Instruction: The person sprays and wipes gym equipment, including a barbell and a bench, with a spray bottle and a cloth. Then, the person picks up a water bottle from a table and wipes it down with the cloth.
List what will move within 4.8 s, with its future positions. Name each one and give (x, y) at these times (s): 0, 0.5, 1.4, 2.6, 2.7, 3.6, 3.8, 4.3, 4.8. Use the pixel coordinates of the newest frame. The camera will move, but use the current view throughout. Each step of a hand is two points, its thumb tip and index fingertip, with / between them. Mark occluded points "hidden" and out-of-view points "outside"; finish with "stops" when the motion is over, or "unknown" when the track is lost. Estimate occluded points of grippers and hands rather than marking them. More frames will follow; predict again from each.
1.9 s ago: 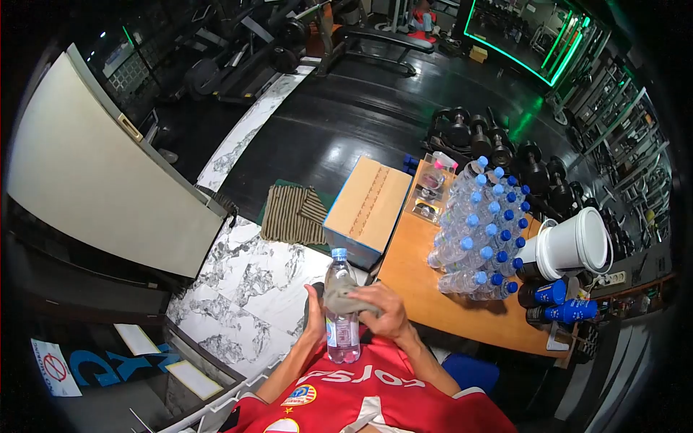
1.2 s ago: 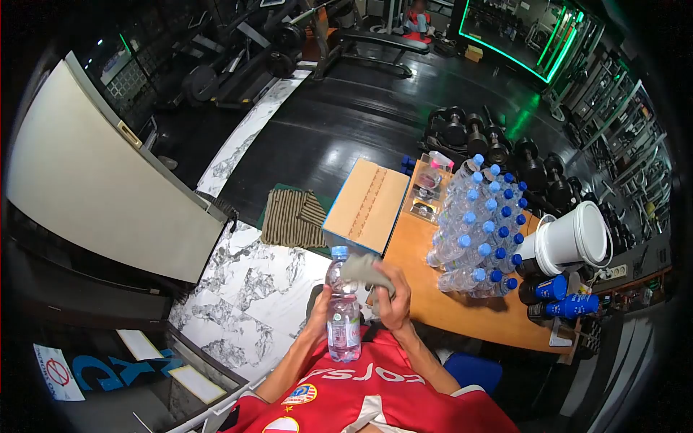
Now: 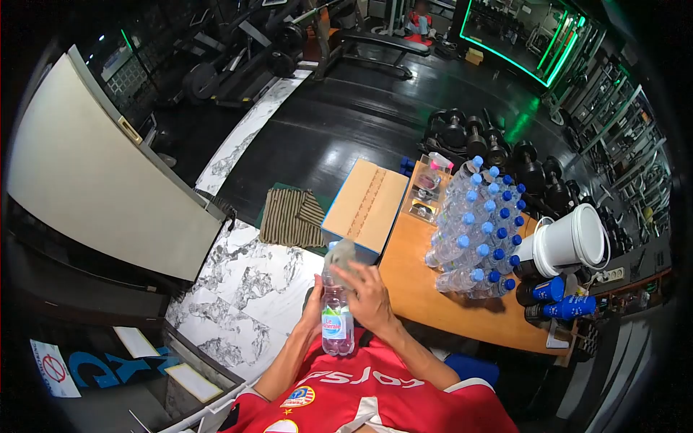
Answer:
clear water bottle with light blue cap: (337, 303) (341, 311) (338, 279) (307, 269) (304, 267) (326, 269) (319, 274) (326, 273) (331, 281)
gray cleaning cloth: (341, 261) (348, 269) (372, 290) (328, 324) (340, 316) (320, 279) (329, 321) (326, 301) (329, 277)
left hand: (313, 274)/(343, 277) (325, 283)/(349, 289) (309, 264)/(334, 259) (283, 269)/(311, 259) (284, 270)/(307, 259) (309, 280)/(327, 270) (298, 271)/(328, 268) (301, 277)/(332, 274) (305, 284)/(327, 273)
right hand: (352, 289)/(335, 270) (356, 296)/(342, 276) (382, 285)/(375, 273) (357, 332)/(329, 322) (365, 329)/(342, 311) (350, 301)/(325, 285) (363, 327)/(334, 320) (362, 317)/(334, 306) (353, 299)/(336, 278)

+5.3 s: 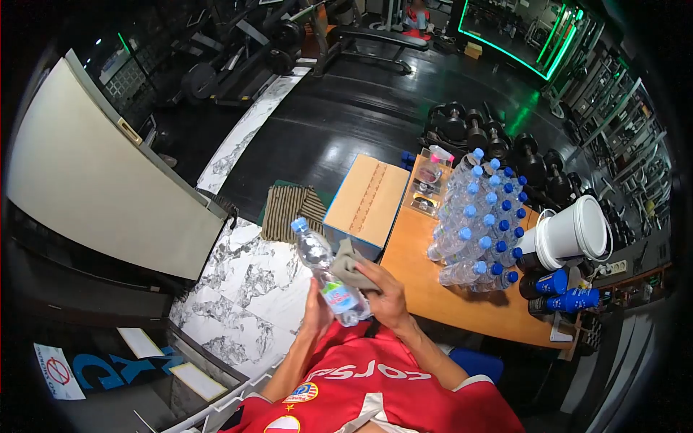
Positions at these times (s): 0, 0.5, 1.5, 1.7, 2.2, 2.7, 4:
clear water bottle with light blue cap: (329, 276) (316, 276) (323, 282) (317, 279) (319, 281) (323, 280) (312, 272)
gray cleaning cloth: (352, 267) (342, 320) (323, 299) (342, 321) (330, 313) (331, 281) (317, 299)
left hand: (309, 277)/(334, 268) (297, 277)/(331, 275) (303, 275)/(334, 273) (301, 274)/(329, 274) (304, 276)/(330, 275) (302, 278)/(325, 272) (289, 271)/(321, 266)
right hand: (361, 295)/(349, 273) (363, 328)/(341, 317) (351, 317)/(328, 306) (363, 330)/(347, 316) (349, 330)/(328, 316) (346, 310)/(329, 287) (345, 322)/(322, 316)

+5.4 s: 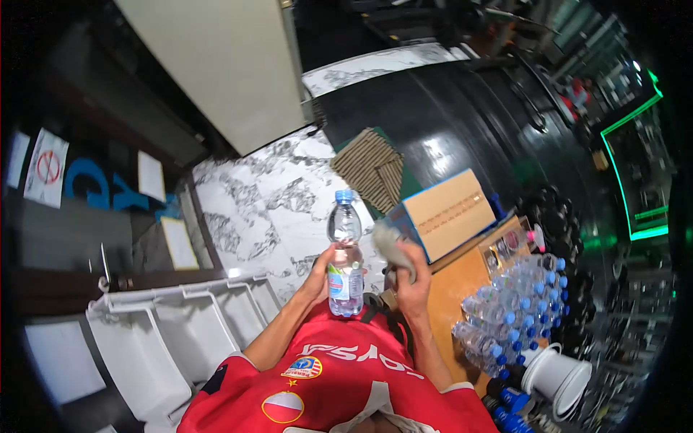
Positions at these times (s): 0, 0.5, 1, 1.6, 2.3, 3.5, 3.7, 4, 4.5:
clear water bottle with light blue cap: (345, 258) (299, 239) (276, 251) (281, 310) (268, 322) (258, 290) (270, 307) (279, 328) (284, 345)
gray cleaning cloth: (392, 248) (306, 234) (276, 234) (283, 261) (238, 297) (272, 255) (248, 291) (252, 308) (231, 327)
left hand: (330, 245)/(354, 247) (276, 226)/(310, 225) (251, 243)/(285, 232) (267, 320)/(290, 298) (282, 332)/(261, 314) (273, 297)/(252, 291) (285, 313)/(262, 305) (295, 331)/(271, 325) (260, 346)/(272, 323)
right hand: (398, 269)/(394, 245) (335, 239)/(313, 228) (309, 255)/(281, 246) (308, 286)/(289, 272) (256, 297)/(235, 294) (282, 258)/(276, 253) (279, 297)/(249, 295) (275, 319)/(249, 317) (271, 329)/(242, 332)

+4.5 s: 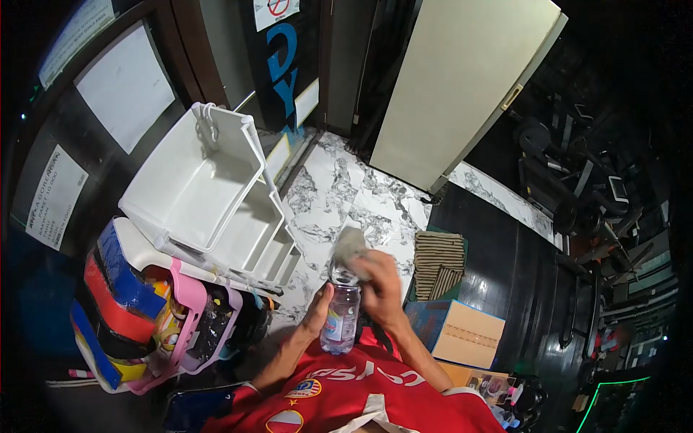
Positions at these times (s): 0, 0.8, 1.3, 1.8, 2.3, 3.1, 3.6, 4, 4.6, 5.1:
clear water bottle with light blue cap: (342, 301) (326, 267) (314, 254) (315, 260) (314, 262) (325, 291) (317, 277) (315, 277) (317, 267) (318, 265)
gray cleaning cloth: (350, 250) (325, 263) (360, 261) (337, 309) (330, 302) (368, 315) (359, 274) (347, 308) (373, 287) (353, 286)
left hand: (329, 284)/(347, 279) (304, 260)/(326, 253) (291, 246)/(319, 243) (295, 249)/(326, 254) (295, 253)/(325, 251) (349, 293)/(327, 267) (337, 276)/(313, 260) (334, 278)/(302, 262) (308, 254)/(322, 253) (303, 250)/(327, 253)
right hand: (372, 279)/(361, 260) (346, 296)/(330, 280) (372, 284)/(364, 268) (366, 321)/(343, 310) (356, 324)/(339, 317) (364, 301)/(350, 299) (361, 288)/(361, 270) (351, 286)/(336, 287) (372, 310)/(370, 300) (369, 310)/(366, 305)

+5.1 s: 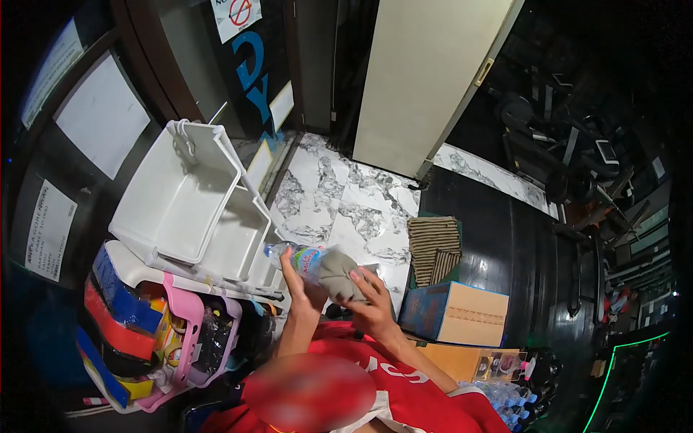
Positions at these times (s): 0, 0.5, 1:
clear water bottle with light blue cap: (303, 261) (310, 274) (313, 277)
gray cleaning cloth: (339, 277) (368, 266) (368, 268)
right hand: (359, 300)/(354, 295) (371, 297)/(364, 280) (375, 296)/(366, 277)

